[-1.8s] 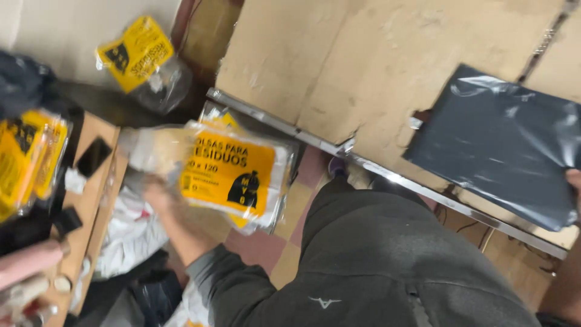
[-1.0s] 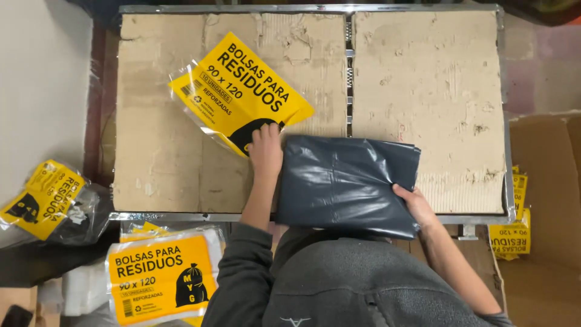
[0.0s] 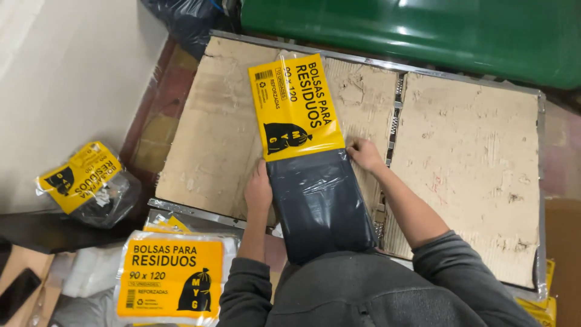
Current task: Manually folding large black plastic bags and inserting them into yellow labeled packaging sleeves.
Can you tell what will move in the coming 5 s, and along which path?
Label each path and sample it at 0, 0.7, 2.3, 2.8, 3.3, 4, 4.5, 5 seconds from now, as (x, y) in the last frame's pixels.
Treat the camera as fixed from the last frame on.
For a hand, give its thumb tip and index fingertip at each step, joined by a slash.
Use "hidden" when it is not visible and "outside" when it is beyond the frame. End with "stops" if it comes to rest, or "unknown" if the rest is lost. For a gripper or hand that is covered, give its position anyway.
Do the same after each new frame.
black plastic bag: (318, 200) (347, 140) hidden hidden hidden hidden hidden hidden
yellow labeled packaging sleeve: (295, 107) (344, 93) (541, 299) (545, 306) (545, 306) (545, 306) (545, 306) hidden
black plastic bag: hidden hidden hidden hidden outside (346, 136) (354, 74) (355, 68)
left hand: (264, 175)/(262, 160) (306, 169)/(311, 152) unknown
right hand: (348, 149)/(351, 149) (394, 148)/(390, 153) (542, 321)/(527, 324) (569, 298)/(552, 306) (414, 229)/(411, 237) (453, 198)/(476, 186) (473, 134)/(466, 137) (433, 156)/(448, 148)

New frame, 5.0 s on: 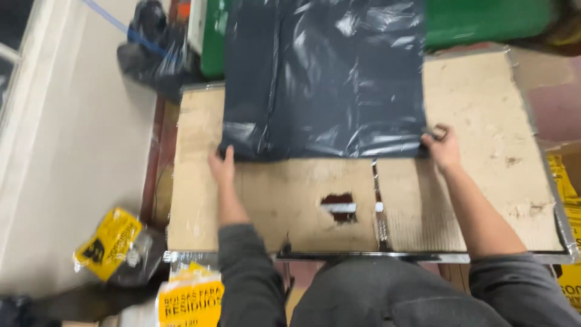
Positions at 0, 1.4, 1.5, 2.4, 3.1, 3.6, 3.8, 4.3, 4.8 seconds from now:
black plastic bag: (322, 77) (345, 158) (343, 157) (346, 141) (366, 140) (357, 159) (352, 159) (334, 170) (337, 170)
left hand: (231, 148)/(221, 149) (238, 235)/(234, 236) (245, 238)/(239, 238) (324, 133)/(319, 114) (248, 92)/(281, 95) (250, 133)/(243, 119) (243, 123)/(239, 118) (246, 224)/(247, 216) (276, 184)/(252, 167)
right hand: (422, 138)/(436, 126) (477, 227)/(483, 231) (466, 231)/(477, 229) (353, 130)/(354, 108) (455, 78)/(457, 68) (442, 85)/(437, 73) (445, 85)/(448, 80) (450, 208)/(450, 201) (400, 173)/(420, 150)

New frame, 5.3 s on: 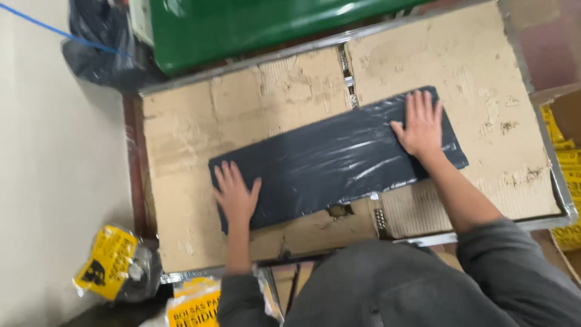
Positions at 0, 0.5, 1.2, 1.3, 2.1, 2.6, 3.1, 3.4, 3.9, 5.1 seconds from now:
black plastic bag: (336, 159) (353, 158) (363, 145) (354, 163) hidden hidden hidden (407, 198) (369, 205) (343, 189)
yellow labeled packaging sleeve: (200, 312) (200, 312) (200, 312) (200, 312) (191, 318) (203, 307) (88, 314) (217, 144) (298, 112) (295, 104)
left hand: (266, 183)/(239, 163) (329, 222)/(324, 216) (315, 152)/(305, 157) (317, 147)/(305, 143) (248, 308)/(244, 307) (242, 304)/(242, 304) (154, 298)/(154, 291) (288, 164)/(278, 163) (298, 159)/(289, 153) (281, 166)/(277, 161)
right hand: (384, 126)/(402, 97) (343, 214)/(331, 197) (382, 191)/(374, 185) (387, 168)/(386, 157) unknown

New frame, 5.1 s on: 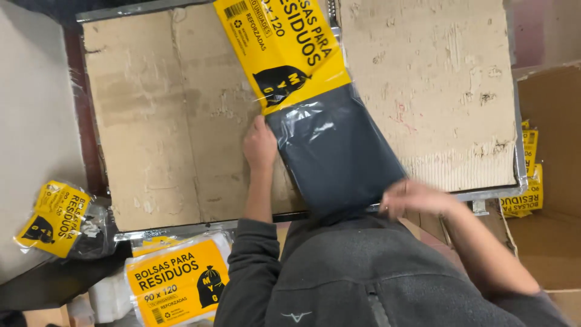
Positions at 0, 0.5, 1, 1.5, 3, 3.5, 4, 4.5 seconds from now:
black plastic bag: (334, 153) (326, 122) (332, 129) (399, 181) hidden hidden hidden hidden
yellow labeled packaging sleeve: (283, 50) (250, 44) (258, 54) (373, 142) (539, 184) (539, 184) (539, 184) hidden
black plastic bag: hidden hidden outside outside (291, 88) (297, 88) (303, 76) (311, 122)
left hand: (266, 125)/(262, 119) (260, 118)/(253, 106) (275, 138)/(273, 117) (356, 194)/(370, 180) (225, 155)/(206, 160) (244, 173)/(231, 178) (228, 189)/(242, 183) outside/(41, 24)
right hand: (383, 195)/(378, 201) (336, 54)/(338, 47) (345, 69)/(346, 71) (442, 183)/(441, 184) (432, 134)/(444, 124) (372, 134)/(396, 123) (393, 131)/(396, 128) outside

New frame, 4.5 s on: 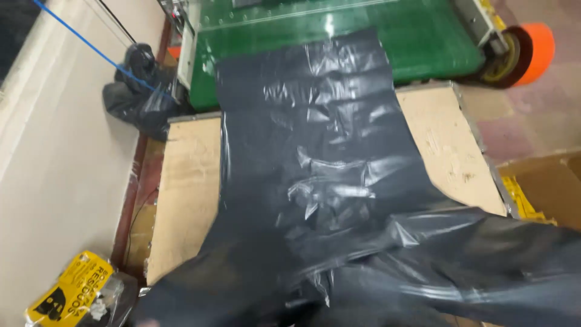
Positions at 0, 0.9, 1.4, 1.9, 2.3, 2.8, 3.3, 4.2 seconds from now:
black plastic bag: (322, 195) (313, 144) (314, 171) (326, 169) (329, 181) (340, 188) (340, 203) (332, 190)
left hand: (148, 104)/(195, 105) (224, 220)/(217, 221) (225, 185)/(214, 185) (295, 154)/(280, 137) (282, 139)/(271, 127) (238, 128)/(264, 134) (237, 151)/(233, 136) (285, 211)/(286, 199)
right hand: (580, 219)/(563, 210) (431, 181)/(437, 183) (419, 172)/(428, 156) (373, 143)/(377, 126) (389, 100)/(410, 87) (423, 125)/(425, 111) (423, 123)/(418, 114) (385, 209)/(386, 198)

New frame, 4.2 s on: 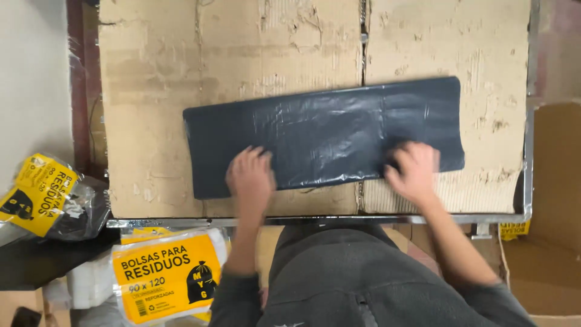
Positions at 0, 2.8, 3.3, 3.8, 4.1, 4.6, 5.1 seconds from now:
black plastic bag: (325, 136) hidden hidden (408, 160) (388, 181) (348, 159) (290, 184)
yellow labeled packaging sleeve: (168, 277) (159, 281) (131, 307) (89, 240) (172, 124) (246, 91) (230, 88)
left hand: (267, 169)/(269, 153) (208, 271)/(209, 269) (112, 304)/(115, 302) (85, 257)/(90, 257) (244, 134)/(239, 128) (256, 155)/(248, 145) (223, 167)/(220, 167)

